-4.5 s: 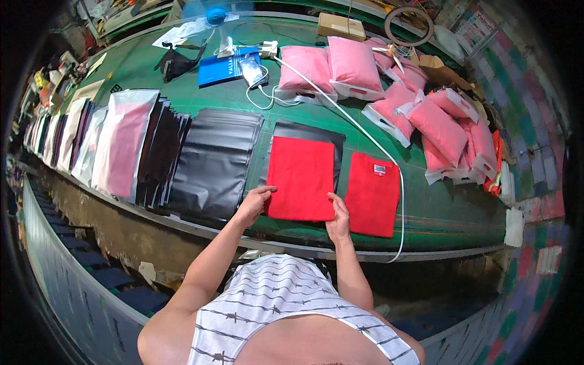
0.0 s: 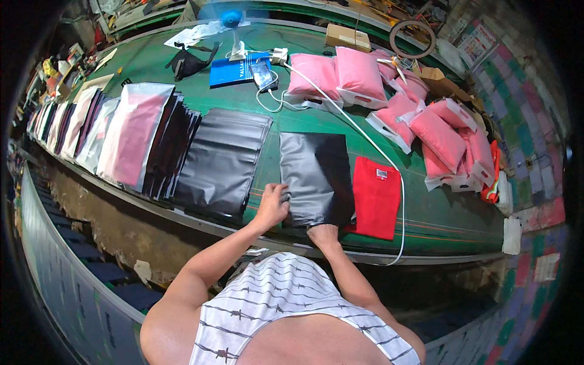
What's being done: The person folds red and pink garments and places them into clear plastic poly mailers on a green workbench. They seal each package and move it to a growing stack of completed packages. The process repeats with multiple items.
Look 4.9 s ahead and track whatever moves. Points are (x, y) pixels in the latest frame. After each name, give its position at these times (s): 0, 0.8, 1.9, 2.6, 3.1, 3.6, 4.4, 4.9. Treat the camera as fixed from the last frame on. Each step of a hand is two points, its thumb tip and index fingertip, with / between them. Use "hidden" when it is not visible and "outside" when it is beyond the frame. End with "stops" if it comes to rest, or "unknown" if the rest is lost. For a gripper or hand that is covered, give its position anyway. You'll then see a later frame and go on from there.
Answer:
left hand: (286, 204)/(287, 186) (273, 190)/(274, 178) (287, 229)/(291, 223) (270, 164)/(272, 164) (295, 193)/(294, 176) (306, 206)/(305, 188) (310, 171)/(307, 153) (307, 139)/(307, 134)
right hand: (311, 224)/(312, 216) (345, 214)/(349, 212) (343, 222)/(347, 213) (357, 184)/(352, 179) (327, 199)/(332, 187) (310, 185)/(315, 170) (319, 155)/(325, 142) (319, 155)/(325, 143)

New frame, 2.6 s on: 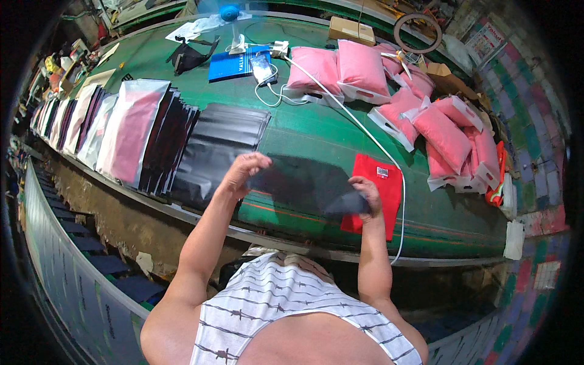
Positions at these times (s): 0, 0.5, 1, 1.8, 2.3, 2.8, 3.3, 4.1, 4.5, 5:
folded red T-shirt: hidden (308, 182) (306, 181) (304, 186) (304, 186) (304, 186) (307, 183) (280, 193) (212, 153) (122, 130)
black and clear poly mailer: (308, 187) (308, 177) (306, 177) (304, 181) (304, 181) (304, 181) (308, 177) (280, 190) (212, 148) (123, 127)
left hand: (264, 163)/(266, 163) (292, 192)/(291, 174) (302, 206)/(302, 187) (307, 170)/(305, 151) (306, 136)/(306, 131) (277, 129)/(279, 124) (284, 200)/(281, 187) (266, 215)/(267, 166) (180, 191)/(185, 139) (102, 147)/(111, 117)
right hand: (354, 184)/(349, 179) (325, 199)/(329, 186) (308, 184)/(312, 168) (317, 152)/(324, 140) (318, 153)/(324, 141) (317, 152)/(324, 140) (322, 170)/(337, 158) (318, 201)/(318, 196) (259, 166)/(275, 142) (154, 126)/(165, 106)

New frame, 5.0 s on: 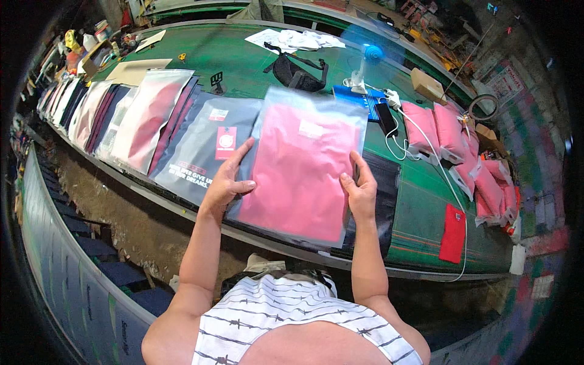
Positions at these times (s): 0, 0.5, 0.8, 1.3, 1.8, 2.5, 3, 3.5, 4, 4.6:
black and clear poly mailer: (381, 203) (381, 203) (381, 203) (381, 203) (381, 203) (379, 203) (416, 214) (423, 212) stops
left hand: (257, 189)/(252, 140) (250, 185)/(248, 149) (280, 193)/(281, 163) (389, 251)/(396, 234) (389, 249)/(391, 237) (385, 249)/(387, 238) (413, 252)/(414, 243) (425, 262)/(424, 253) (428, 256)/(425, 246) (435, 223)/(429, 217)
right hand: (341, 174)/(352, 152) (343, 183)/(356, 165) (374, 198)/(378, 188) (375, 235)/(385, 233) (371, 236)/(380, 233) (379, 234)/(383, 235) (423, 232)/(425, 233) (426, 229)/(430, 225) (448, 252)/(453, 249) (449, 224)/(450, 222)

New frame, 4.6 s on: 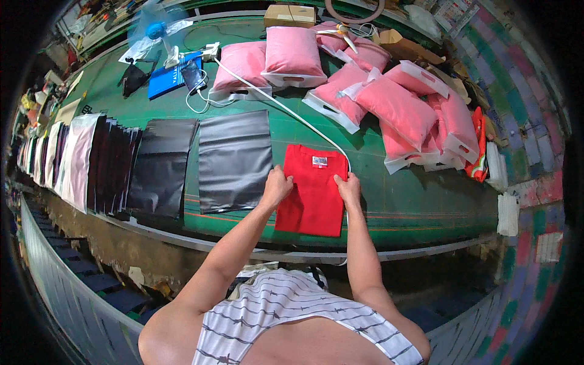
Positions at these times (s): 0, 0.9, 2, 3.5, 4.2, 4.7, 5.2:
folded red T-shirt: (313, 191) (304, 183) (273, 151) (227, 218) (227, 215) (225, 207) hidden
black and clear poly mailer: (235, 162) (235, 162) (234, 164) (229, 158) (222, 160) (212, 173) (244, 179)
left hand: (291, 177)/(280, 170) (274, 197)/(278, 194) (255, 213)/(258, 204) (223, 209)/(231, 198) (227, 208)/(239, 182) (228, 207)/(235, 174) (222, 220)/(225, 203)
right hand: (336, 175)/(345, 172) (335, 205)/(333, 198) (292, 185)/(291, 173) (289, 243)/(277, 228) (261, 233)/(257, 225) (250, 199)/(250, 193) (245, 225)/(247, 213)

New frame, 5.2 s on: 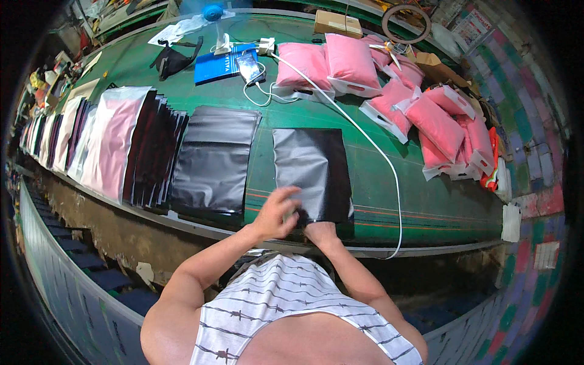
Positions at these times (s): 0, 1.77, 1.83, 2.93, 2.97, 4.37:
folded red T-shirt: hidden hidden hidden (320, 174) (317, 176) (307, 188)
black and clear poly mailer: (312, 176) (303, 176) (302, 175) (321, 165) (319, 167) (307, 182)
left hand: (294, 216)/(302, 199) (332, 232)/(331, 228) (326, 232)/(326, 228) (272, 150)/(278, 148) (276, 154)/(278, 149) (315, 192)/(312, 172)
right hand: (302, 222)/(304, 211) (342, 222)/(346, 211) (342, 221)/(346, 210) (380, 168)/(369, 159) (376, 168)/(364, 159) (315, 150)/(322, 136)

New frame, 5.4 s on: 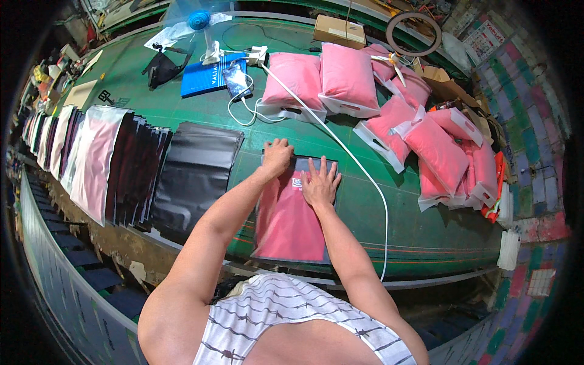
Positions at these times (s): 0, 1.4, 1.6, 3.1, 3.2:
folded red T-shirt: (292, 214) (279, 241) (271, 240) (109, 164) (109, 165)
black and clear poly mailer: (294, 209) (280, 235) (272, 234) (111, 161) (111, 162)
left hand: (286, 156)/(289, 153) (263, 279)/(264, 226) (254, 273)/(254, 225) (85, 167)/(83, 152) (83, 166)/(80, 152)

